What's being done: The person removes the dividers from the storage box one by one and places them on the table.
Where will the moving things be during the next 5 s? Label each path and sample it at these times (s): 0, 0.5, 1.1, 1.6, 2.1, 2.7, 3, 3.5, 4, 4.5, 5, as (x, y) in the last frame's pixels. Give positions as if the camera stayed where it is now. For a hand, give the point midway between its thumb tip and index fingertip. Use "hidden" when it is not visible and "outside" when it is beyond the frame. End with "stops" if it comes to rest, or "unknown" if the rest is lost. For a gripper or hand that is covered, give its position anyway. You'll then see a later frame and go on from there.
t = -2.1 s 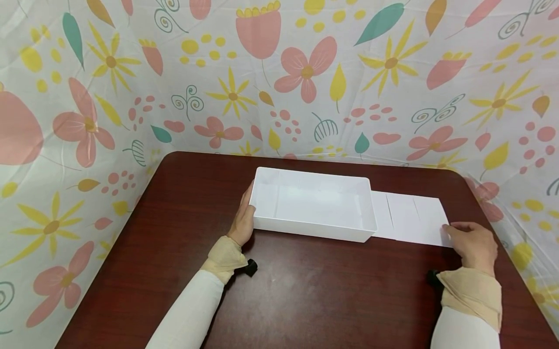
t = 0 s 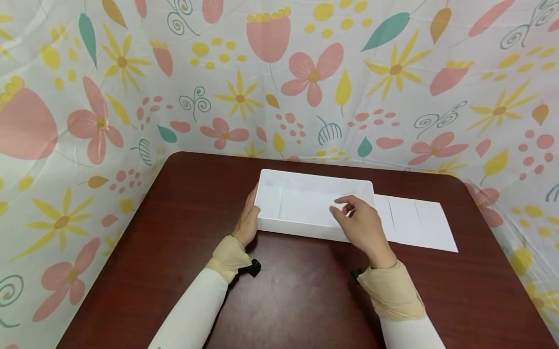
white plastic divider: (281, 198) (281, 198) (281, 198) (282, 196) (282, 196) (282, 190) (283, 190) (283, 189) (283, 181) (290, 178) (300, 182)
right hand: (342, 205) (307, 204) (286, 199) (286, 205) (287, 203) (289, 198) (286, 196) (288, 198) (292, 191) (300, 187) (311, 191)

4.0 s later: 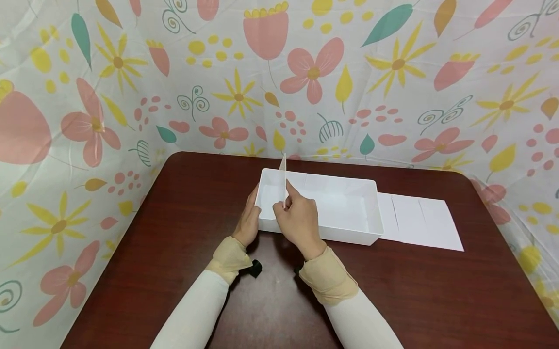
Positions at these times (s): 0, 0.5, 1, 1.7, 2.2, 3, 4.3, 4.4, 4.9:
white plastic divider: (283, 181) (291, 178) (300, 182) (323, 199) (352, 215) (396, 232) (431, 281) (431, 280) (427, 280)
right hand: (292, 191) (301, 187) (312, 191) (337, 211) (368, 227) (417, 243) (457, 288) (457, 289) (451, 289)

